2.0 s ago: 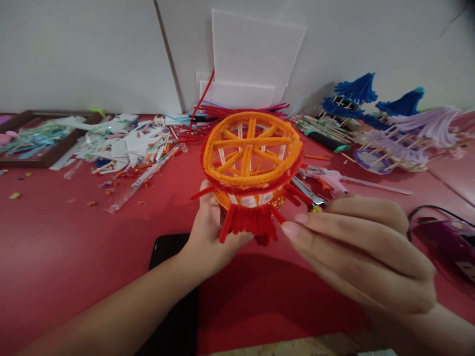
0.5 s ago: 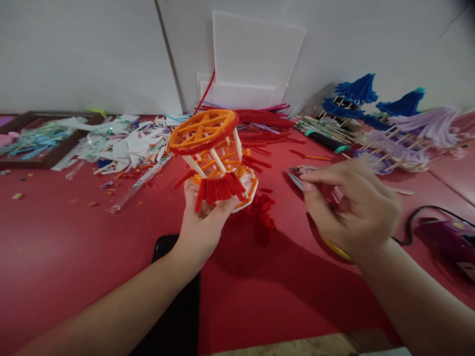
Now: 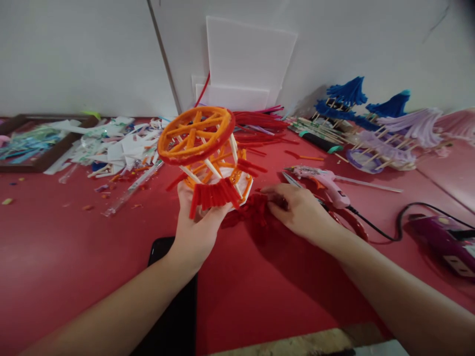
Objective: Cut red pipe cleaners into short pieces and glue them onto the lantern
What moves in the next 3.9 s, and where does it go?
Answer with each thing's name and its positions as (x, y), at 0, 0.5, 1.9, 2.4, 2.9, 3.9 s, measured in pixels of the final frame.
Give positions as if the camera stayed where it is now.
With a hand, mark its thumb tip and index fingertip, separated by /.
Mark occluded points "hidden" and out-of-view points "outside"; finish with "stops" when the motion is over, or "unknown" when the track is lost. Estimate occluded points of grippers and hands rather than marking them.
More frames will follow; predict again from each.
orange and red pipe cleaner lantern: (206, 161) (207, 162) (245, 175) (229, 169) (214, 163) (228, 169)
short red pipe cleaner piece: (263, 195) (269, 187) (272, 212) (279, 192) (284, 176) (267, 203)
left hand: (232, 197)/(206, 184) (233, 195)/(207, 182) (254, 221)/(227, 189) unknown
right hand: (272, 202)/(261, 195) (272, 192)/(266, 190) (270, 224)/(287, 209) (272, 215)/(289, 203) (283, 187)/(289, 182) (278, 215)/(282, 210)

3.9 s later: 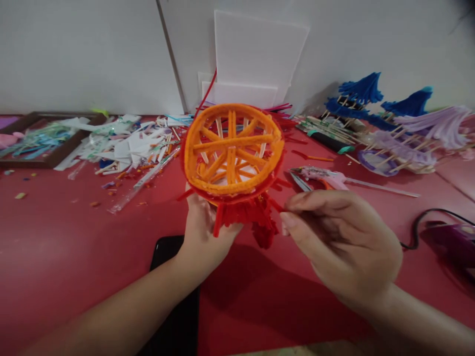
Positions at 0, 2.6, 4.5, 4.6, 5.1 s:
orange and red pipe cleaner lantern: (235, 168) (251, 172) (252, 169) (254, 169) (260, 172)
left hand: (254, 214)/(226, 187) (261, 221)/(238, 195) (258, 219)/(238, 174) (255, 219)/(235, 172) (264, 226)/(229, 181)
right hand: (287, 219)/(293, 214) (286, 226)/(280, 231) (275, 218)/(290, 228) (274, 217)/(291, 227) (270, 220)/(295, 233)

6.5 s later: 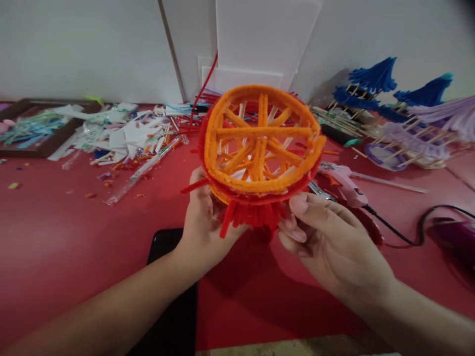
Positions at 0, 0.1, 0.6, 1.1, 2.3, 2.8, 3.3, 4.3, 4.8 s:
orange and red pipe cleaner lantern: (258, 158) (258, 158) (258, 159) (255, 156) (241, 153) (247, 162) (266, 171) (233, 155) (216, 150)
short red pipe cleaner piece: (283, 210) (282, 210) (280, 210) (285, 202) (279, 188) (279, 198) (290, 203) (263, 181) (246, 172)
left hand: (265, 214)/(231, 164) (263, 215)/(232, 167) (260, 214)/(234, 163) (256, 215)/(240, 186) (251, 198)/(243, 185) (280, 219)/(271, 194) (275, 227)/(249, 184) (261, 200)/(250, 187) (247, 190)/(238, 177)
right hand: (288, 197)/(296, 218) (289, 196)/(294, 216) (287, 206)/(295, 217) (288, 207)/(299, 217) (282, 201)/(287, 198) (281, 197)/(281, 193) (273, 215)/(285, 220) (313, 190)/(313, 182) (275, 201)/(265, 206)

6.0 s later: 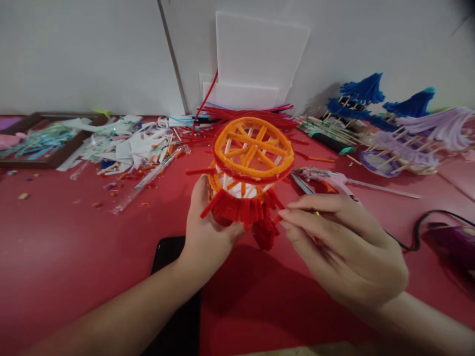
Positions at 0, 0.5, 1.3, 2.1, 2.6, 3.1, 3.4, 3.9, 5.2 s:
orange and red pipe cleaner lantern: (249, 172) (257, 178) (261, 178) (269, 180) (268, 180) (229, 166) (214, 160) (220, 162) (232, 166)
short red pipe cleaner piece: (272, 201) (275, 205) (282, 215) (288, 219) (270, 203) (255, 190) (242, 180) (249, 184) (261, 192)
short red pipe cleaner piece: (276, 217) (273, 214) (277, 219) (284, 223) (284, 225) (252, 191) (238, 181) (246, 185) (257, 193)
short red pipe cleaner piece: hidden hidden hidden hidden hidden hidden hidden (268, 203) (304, 173)
left hand: (253, 215)/(224, 179) (255, 218)/(233, 185) (276, 235)/(246, 194) (281, 244)/(263, 217) (279, 237)/(262, 207) (255, 203)/(241, 191) (244, 199)/(238, 191) (254, 198)/(242, 189) (255, 205)/(227, 182)
right hand: (294, 220)/(278, 220) (285, 218)/(270, 220) (289, 219)/(293, 238) (288, 226)/(291, 239) (282, 238)/(286, 221) (317, 206)/(318, 188) (276, 203)/(267, 197) (277, 203)/(272, 204) (309, 175)/(310, 173)

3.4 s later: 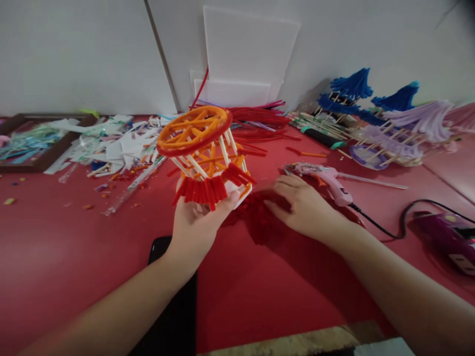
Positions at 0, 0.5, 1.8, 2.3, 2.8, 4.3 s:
orange and red pipe cleaner lantern: (206, 158) (211, 160) (223, 164) (243, 171) (243, 170) (251, 175)
short red pipe cleaner piece: (234, 177) (241, 181) (253, 188) (267, 200) (268, 199) hidden
short red pipe cleaner piece: (230, 178) (237, 182) (249, 189) (263, 201) (264, 203) (269, 218)
short red pipe cleaner piece: hidden (261, 199) (295, 168) (264, 210) (260, 210) (262, 218)
left hand: (237, 196)/(230, 188) (246, 194)/(234, 186) (247, 201)/(220, 180) (253, 215)/(222, 179) (255, 215)/(224, 177) (267, 229)/(235, 177)
right hand: (269, 199)/(261, 193) (270, 198)/(265, 200) (299, 169)/(300, 168) (280, 215)/(268, 219) (272, 221)/(264, 211) (268, 226)/(268, 211)

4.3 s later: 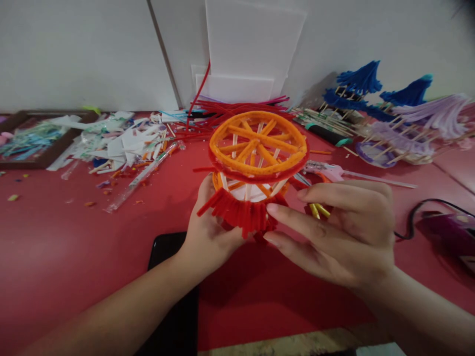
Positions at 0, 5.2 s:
orange and red pipe cleaner lantern: (254, 172) (209, 159)
pink hot glue gun: (329, 173) (322, 251)
short red pipe cleaner piece: (272, 217) (241, 186)
short red pipe cleaner piece: (265, 217) (234, 195)
left hand: (270, 228)/(237, 174) (247, 202)/(211, 179)
right hand: (270, 225)/(271, 210) (289, 226)/(294, 228)

